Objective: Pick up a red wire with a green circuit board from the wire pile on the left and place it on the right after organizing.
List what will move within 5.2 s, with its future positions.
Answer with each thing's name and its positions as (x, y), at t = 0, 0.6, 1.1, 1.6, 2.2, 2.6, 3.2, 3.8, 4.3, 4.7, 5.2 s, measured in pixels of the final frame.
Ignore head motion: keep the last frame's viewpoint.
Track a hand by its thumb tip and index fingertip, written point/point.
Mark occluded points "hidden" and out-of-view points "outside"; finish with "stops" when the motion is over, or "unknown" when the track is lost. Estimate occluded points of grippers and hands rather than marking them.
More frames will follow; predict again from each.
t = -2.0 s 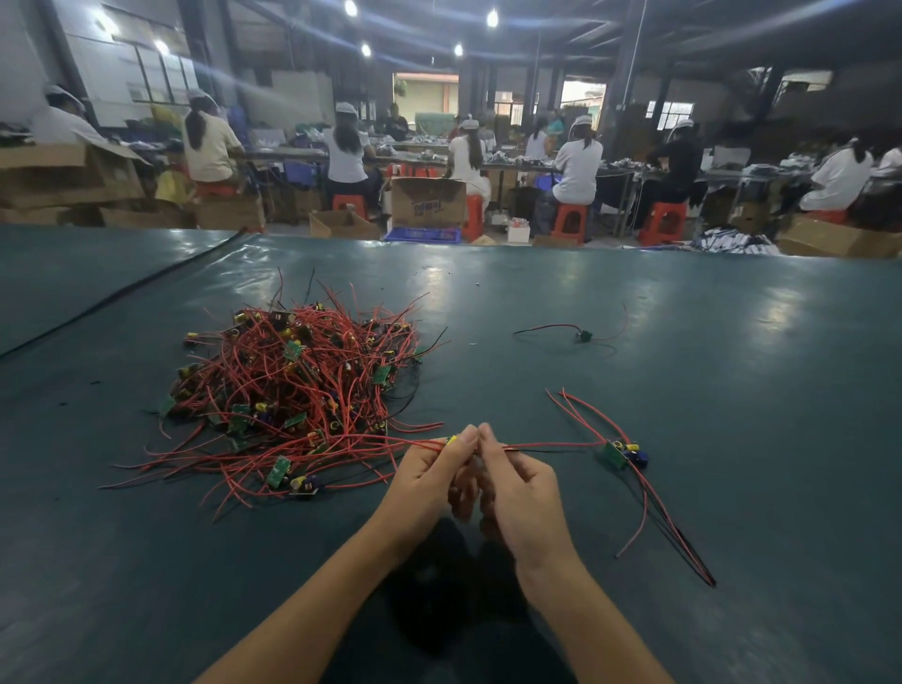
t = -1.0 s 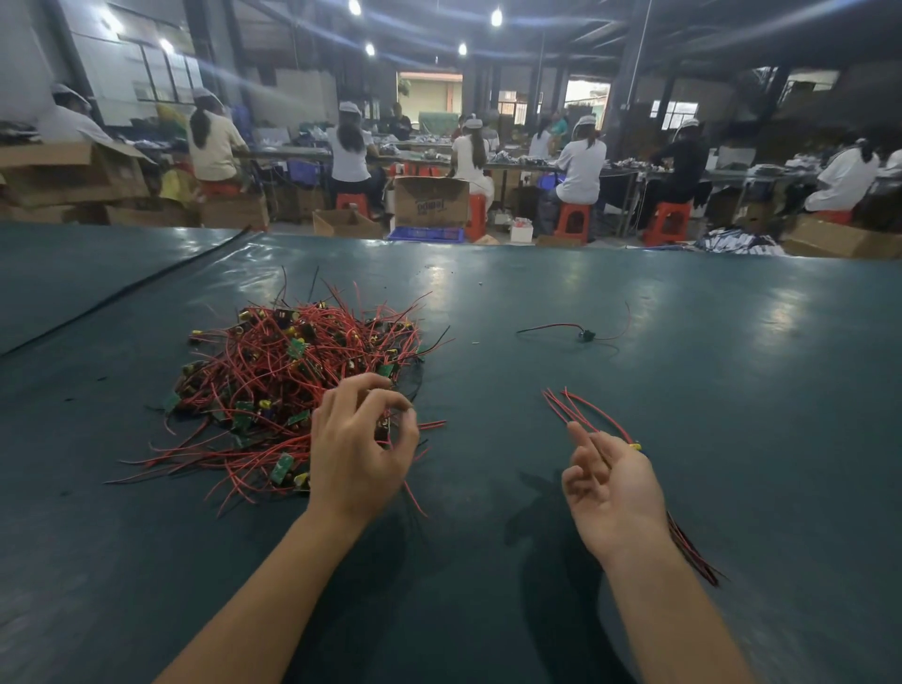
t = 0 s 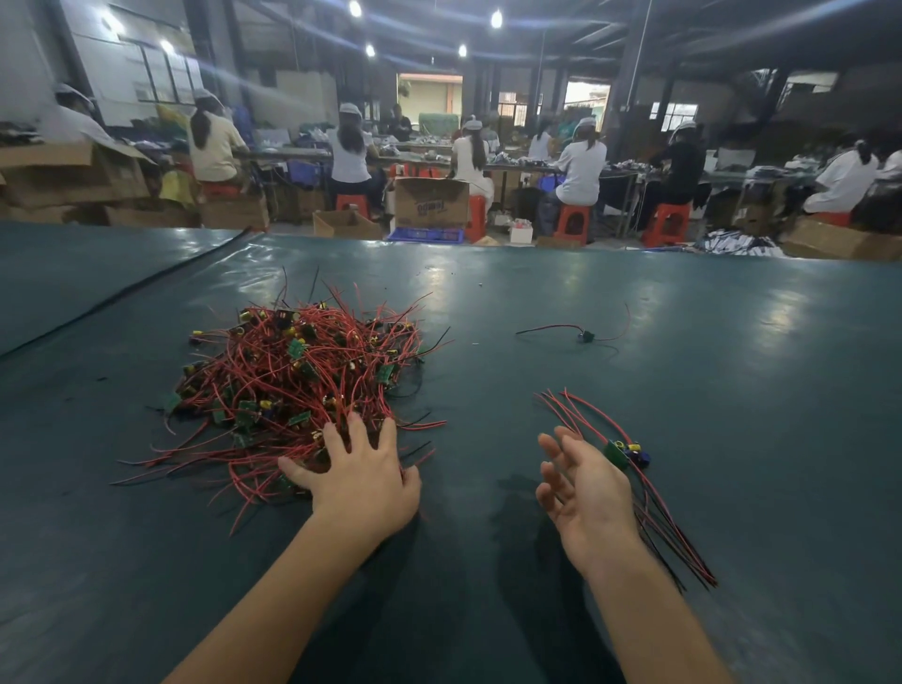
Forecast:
small circuit board with red wires: hidden hidden (441, 472) (495, 457) (493, 451) (481, 453) (474, 440) (488, 456) (484, 473) (481, 474) (488, 469)
small circuit board with red wires: (310, 467) (345, 455) stops
left hand: (411, 457)/(386, 407) (440, 467)/(466, 419) (468, 469)/(464, 441) (500, 464)/(510, 428) (484, 421)/(485, 487) (464, 430)/(481, 454) (468, 408)/(475, 443) (500, 432)/(495, 478) (496, 452)/(470, 487) (491, 452)/(466, 483) (499, 440)/(477, 485)
right hand: (555, 440)/(549, 428) (551, 440)/(542, 429) (540, 443)/(531, 432) (524, 411)/(486, 435) (514, 418)/(487, 416) (511, 419)/(488, 428) (509, 419)/(487, 423) (490, 431)/(469, 454) (554, 416)/(533, 427) (571, 413)/(571, 400) (496, 431)/(478, 455)

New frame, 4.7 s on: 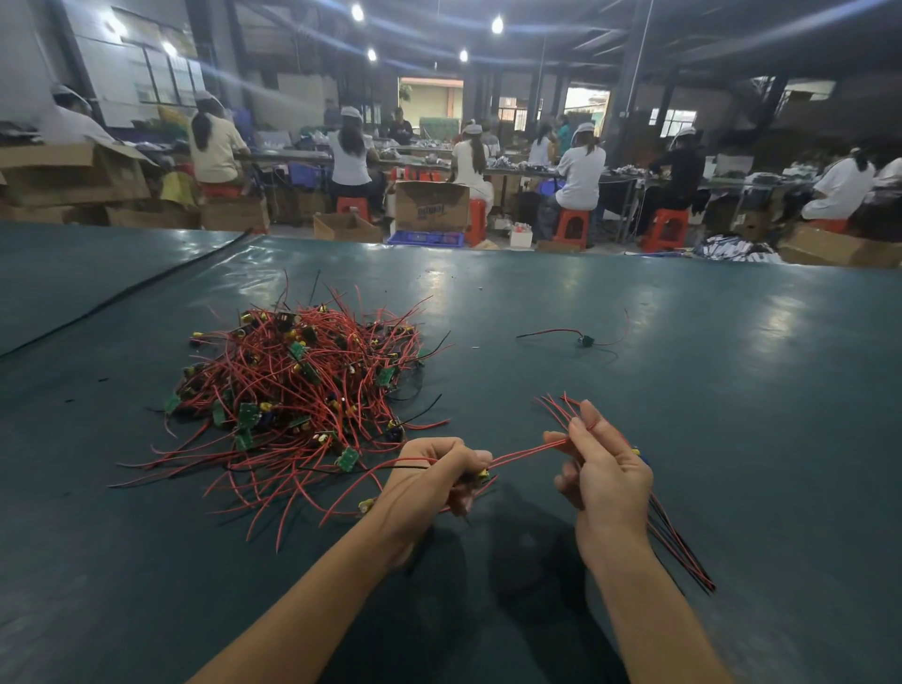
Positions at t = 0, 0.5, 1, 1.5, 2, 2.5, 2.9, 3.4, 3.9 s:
small circuit board with red wires: (481, 478) (487, 473) (477, 450) (458, 420) (488, 466) (487, 454) (490, 456) (495, 467) (470, 454)
left hand: (491, 456)/(465, 487) (499, 444)/(477, 489) (489, 435)/(479, 468) (451, 418)/(466, 413) (494, 453)/(491, 422) (516, 458)/(509, 478) (493, 441)/(484, 493) (503, 448)/(486, 503) (490, 439)/(500, 480)
right hand: (570, 418)/(570, 405) (496, 435)/(478, 459) (596, 409)/(580, 417) (597, 395)/(578, 401) (494, 428)/(476, 464) (497, 429)/(476, 432) (490, 433)/(479, 440) (575, 411)/(565, 420) (480, 433)/(461, 451)

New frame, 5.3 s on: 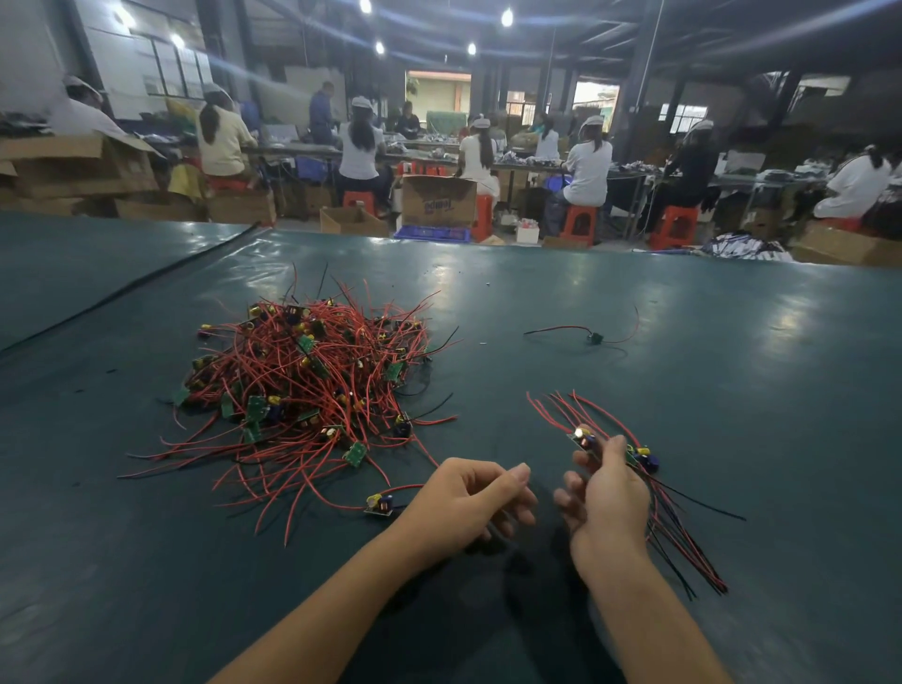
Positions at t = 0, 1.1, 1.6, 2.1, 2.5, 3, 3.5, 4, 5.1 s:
small circuit board with red wires: (586, 440) hidden (570, 455) stops
small circuit board with red wires: (379, 505) (443, 471) (450, 485) (459, 479) (450, 450) (518, 440) (537, 417) (475, 445) (498, 452)
left hand: (526, 464)/(536, 503) (477, 449)/(449, 475) (470, 429)/(446, 475) (500, 475)/(468, 476) (486, 435)/(468, 441) (505, 463)/(480, 447) (445, 401)/(453, 395) (463, 403)/(506, 443) (502, 435)/(477, 488)
right hand: (614, 431)/(574, 432) (531, 439)/(521, 435) (528, 418)/(490, 461) (607, 405)/(578, 417) (510, 419)/(478, 457) (536, 421)/(519, 435) (559, 409)/(547, 422) (496, 431)/(483, 435) (571, 410)/(567, 418)

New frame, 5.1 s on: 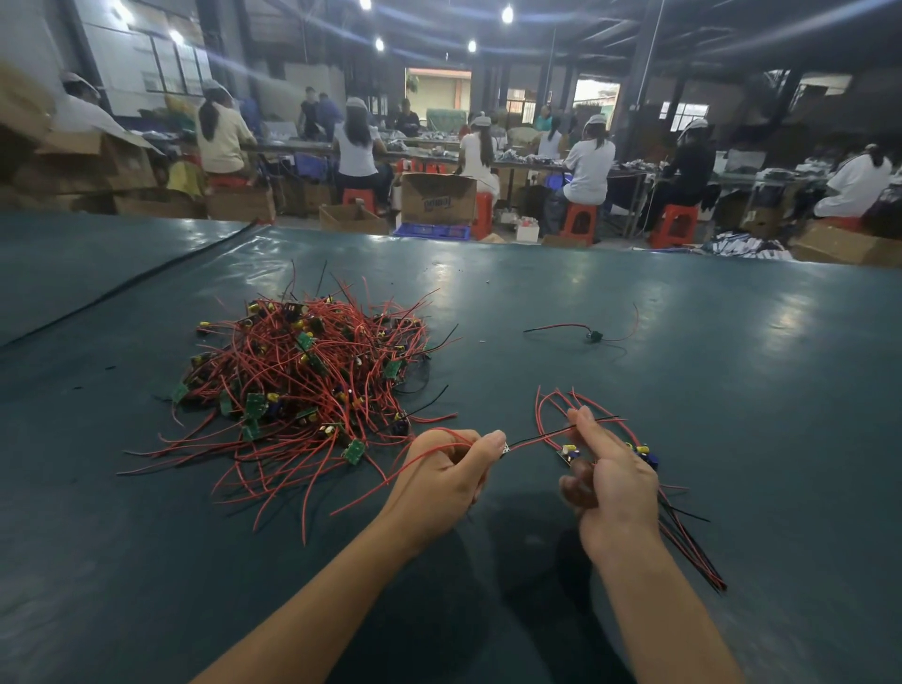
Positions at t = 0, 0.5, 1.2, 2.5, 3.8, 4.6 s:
small circuit board with red wires: (498, 450) (488, 447) (480, 440) (496, 463) (484, 452) (487, 456)
left hand: (502, 433)/(477, 486) (493, 432)/(477, 482) (490, 429)/(483, 476) (504, 435)/(497, 497) (493, 434)/(475, 488) (506, 438)/(484, 494)
right hand: (571, 408)/(567, 416) (491, 428)/(469, 451) (609, 410)/(587, 412) (492, 439)/(476, 458) (592, 409)/(579, 417) (593, 408)/(559, 422)

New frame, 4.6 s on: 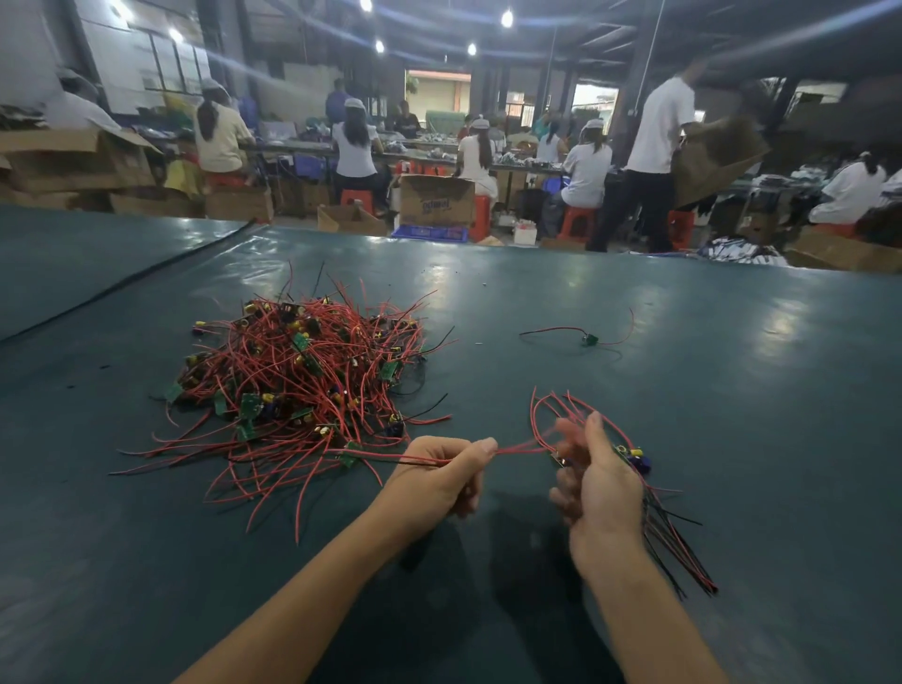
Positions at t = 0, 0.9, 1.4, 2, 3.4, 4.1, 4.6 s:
small circuit board with red wires: (479, 457) (600, 457) (582, 473) (592, 480) stops
small circuit board with red wires: (348, 456) (348, 456) (348, 456) (496, 470) (492, 441) (475, 457) (462, 454)
left hand: (498, 439)/(476, 495) (458, 453)/(462, 450) (384, 451)/(395, 422) (491, 469)/(510, 442) (486, 424)/(469, 453) (497, 440)/(488, 491) (488, 436)/(475, 485)
right hand: (585, 411)/(552, 424) (574, 431)/(570, 445) (554, 449)/(553, 429) (490, 443)/(483, 491) (507, 434)/(492, 433) (514, 429)/(505, 428) (532, 417)/(519, 434)

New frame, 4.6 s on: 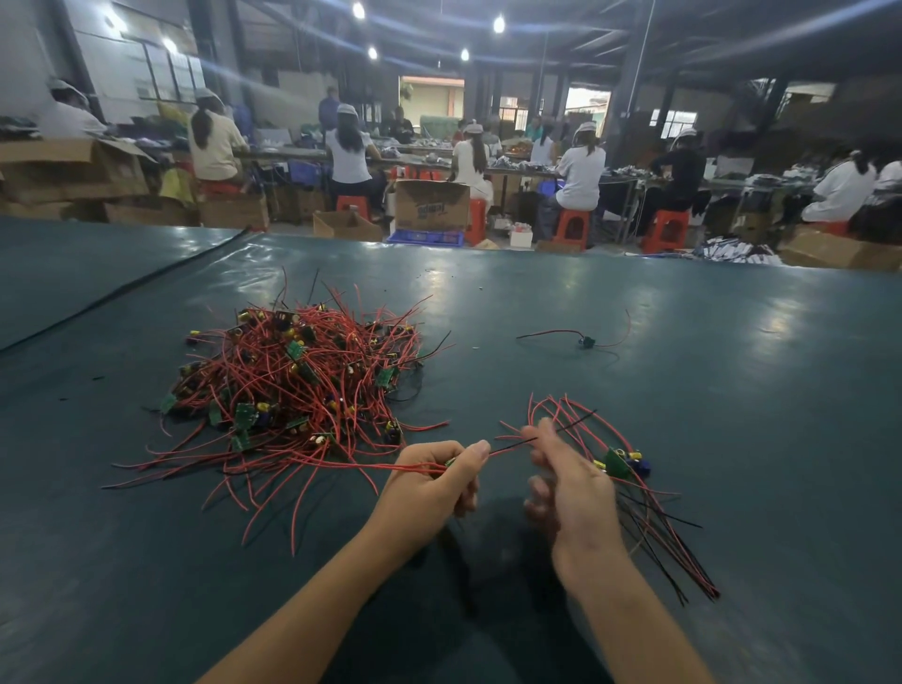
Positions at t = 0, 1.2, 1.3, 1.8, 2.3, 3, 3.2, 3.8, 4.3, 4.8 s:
small circuit board with red wires: (459, 463) (459, 440) (460, 452) (435, 414) (474, 450) (469, 469) (467, 465) (466, 457) (440, 448) (457, 448)
left hand: (486, 443)/(474, 493) (483, 465)/(481, 431) (480, 450)/(490, 438) (427, 396)/(454, 384) (471, 428)/(492, 449) (477, 439)/(483, 495) (474, 433)/(477, 491) (479, 435)/(486, 478) (446, 416)/(449, 468) (475, 435)/(478, 469)
right hand: (530, 423)/(517, 440) (568, 404)/(554, 412) (555, 401)/(542, 406) (461, 449)/(433, 490) (505, 431)/(474, 445) (502, 437)/(484, 443) (539, 429)/(523, 433) (481, 439)/(468, 460) (615, 423)/(612, 429) (475, 443)/(456, 468)

